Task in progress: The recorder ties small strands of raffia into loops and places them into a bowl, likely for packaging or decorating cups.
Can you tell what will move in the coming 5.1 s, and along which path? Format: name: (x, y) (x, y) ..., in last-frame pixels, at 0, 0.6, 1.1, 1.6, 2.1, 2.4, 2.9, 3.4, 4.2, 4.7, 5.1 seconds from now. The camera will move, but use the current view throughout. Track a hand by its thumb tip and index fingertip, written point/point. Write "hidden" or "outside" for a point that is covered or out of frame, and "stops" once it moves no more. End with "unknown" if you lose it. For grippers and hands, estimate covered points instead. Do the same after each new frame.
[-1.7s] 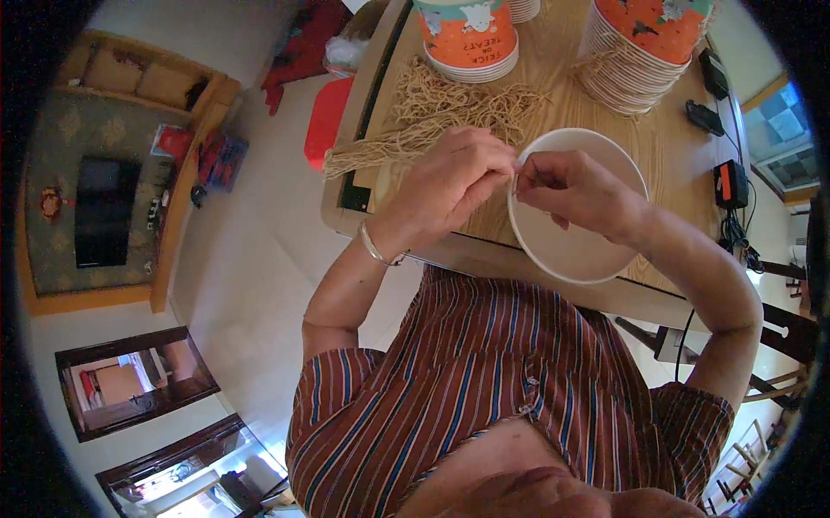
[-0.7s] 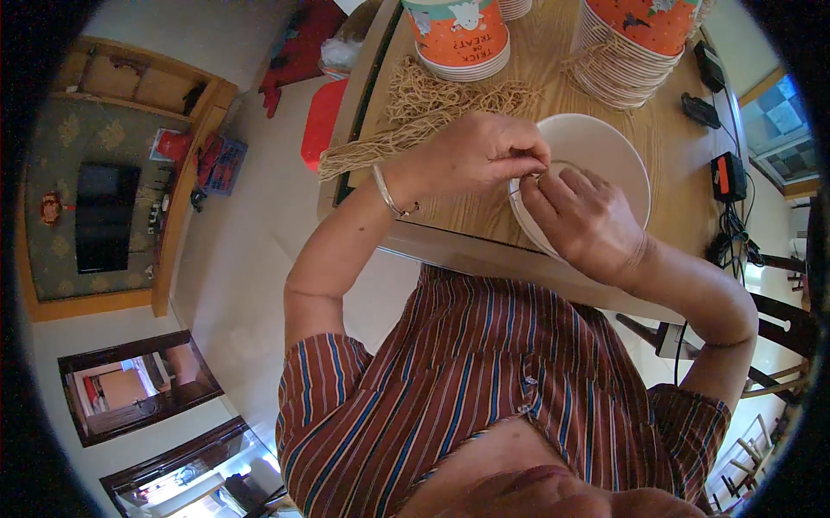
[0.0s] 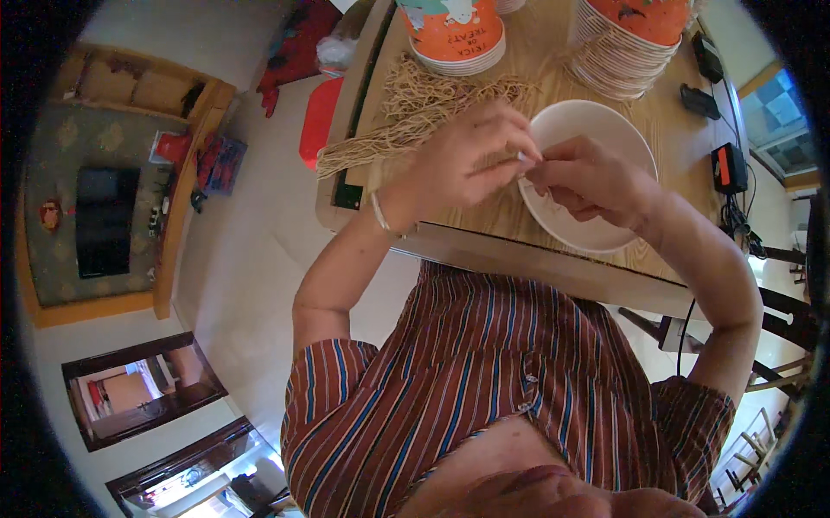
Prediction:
tan raffia strand: (529, 168) (539, 190) (538, 194) (518, 184) (519, 184) (521, 185) (521, 182) (519, 176) (514, 179) (516, 176) (517, 170)
left hand: (523, 171)/(532, 157) (522, 213)/(545, 201) (525, 200)/(531, 193) (508, 182)/(507, 179) (510, 185)/(510, 177) (501, 184)/(502, 177) (497, 184)/(500, 179) (507, 179)/(509, 176) (501, 175)/(512, 169) (505, 183)/(514, 170) (504, 181)/(513, 171)
right hand: (537, 177)/(545, 195) (533, 169)/(543, 191) (527, 174)/(536, 190) (522, 177)/(533, 194) (520, 174)/(531, 188) (523, 173)/(529, 186) (531, 180)/(530, 179) (527, 180)/(528, 176) (523, 180)/(523, 172) (527, 177)/(524, 169) (536, 204)/(517, 173)

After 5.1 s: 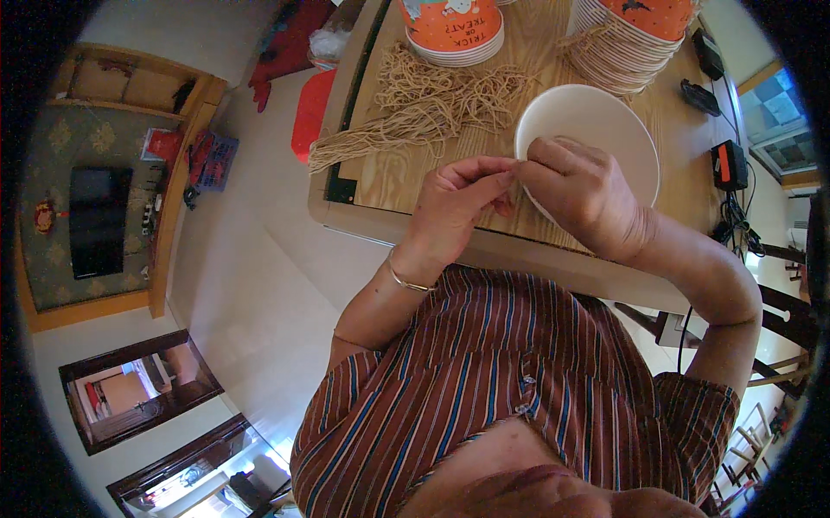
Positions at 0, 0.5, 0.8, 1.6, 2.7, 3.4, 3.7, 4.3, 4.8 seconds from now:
tan raffia strand: (517, 163) (519, 160) (515, 165) (519, 165) (529, 176) (515, 168) (510, 164) (522, 168) (524, 168)
left hand: (503, 175)/(512, 164) (510, 175)/(519, 161) (511, 178)/(516, 163) (507, 174)/(503, 156) (512, 181)/(517, 169) (495, 161)/(504, 157) (495, 160)/(504, 155) (510, 170)/(514, 161) (515, 175)/(515, 169)
right hand: (537, 199)/(517, 167) (540, 199)/(522, 169) (536, 189)/(523, 162) (528, 164)/(529, 171) (534, 163)/(534, 178) (527, 168)/(525, 175) (521, 170)/(520, 156) (527, 158)/(529, 161) (527, 151)/(532, 168)

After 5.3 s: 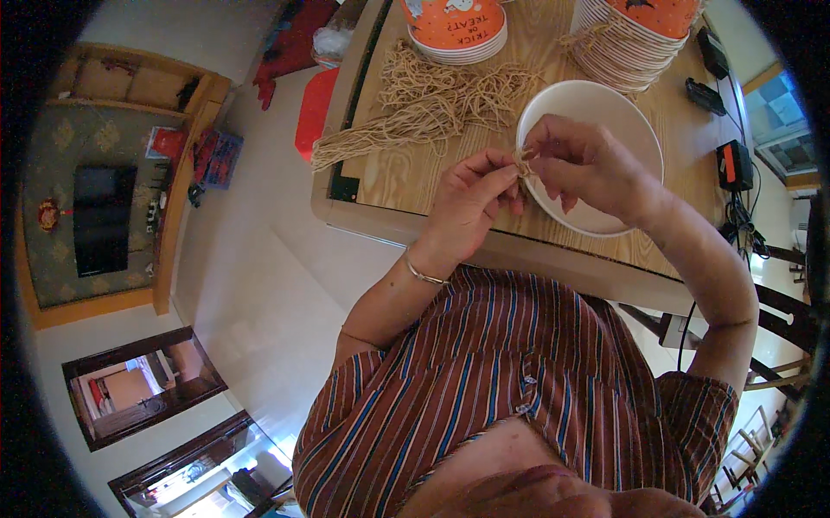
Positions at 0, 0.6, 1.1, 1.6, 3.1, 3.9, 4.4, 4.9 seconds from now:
left hand: (507, 168)/(514, 165) (513, 170)/(519, 165) (504, 162)/(512, 158) (512, 166)/(517, 162) (506, 177)/(506, 169) (512, 179)/(503, 164) (509, 181)/(503, 174) (505, 187)/(505, 178)
right hand: (532, 172)/(527, 163) (525, 151)/(532, 149) (529, 163)/(534, 157) (518, 160)/(539, 163) (529, 162)/(535, 155) (506, 160)/(513, 166) (517, 163)/(520, 165) (508, 167)/(520, 166)

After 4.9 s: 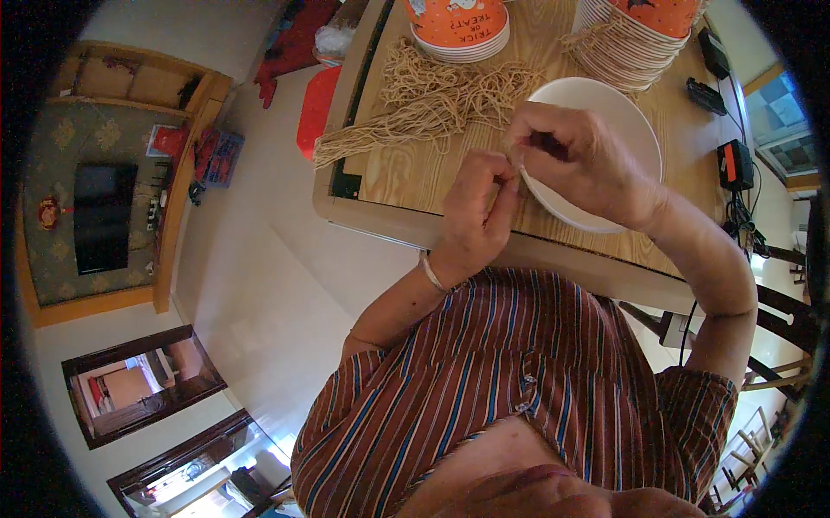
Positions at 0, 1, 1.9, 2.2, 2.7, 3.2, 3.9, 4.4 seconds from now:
paper bucket with white interior: (590, 155) (587, 155) (594, 163) (585, 157) (569, 137) (588, 168) (600, 182) (596, 170)
tan raffia strand: (517, 163) (521, 159) (539, 175) (561, 157) (579, 159) (598, 187) (573, 164) (591, 177)
left hand: (507, 184)/(507, 176) (514, 171)/(508, 163) (519, 196)/(526, 183) (513, 210)/(529, 197) (593, 239)/(611, 213) (531, 142)/(531, 110) (576, 240)/(550, 232) (567, 172)/(565, 114)
right hand: (510, 164)/(522, 162) (530, 150)/(517, 139) (549, 151)/(531, 131) (601, 106)/(583, 89) (562, 98)/(551, 87) (590, 206)/(604, 188) (627, 201)/(622, 192) (605, 183)/(605, 182)

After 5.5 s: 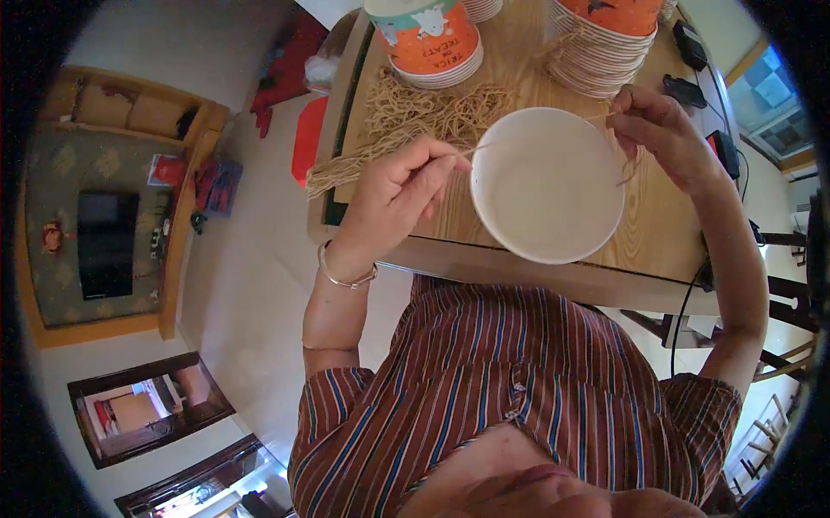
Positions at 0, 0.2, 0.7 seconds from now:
tan raffia strand: (542, 131) (542, 133) (499, 162)
left hand: (448, 163)/(462, 165) (445, 158)/(454, 155) (483, 167)/(484, 157)
right hand: (616, 121)/(615, 127) (626, 121)/(623, 103) (506, 170)/(490, 135)

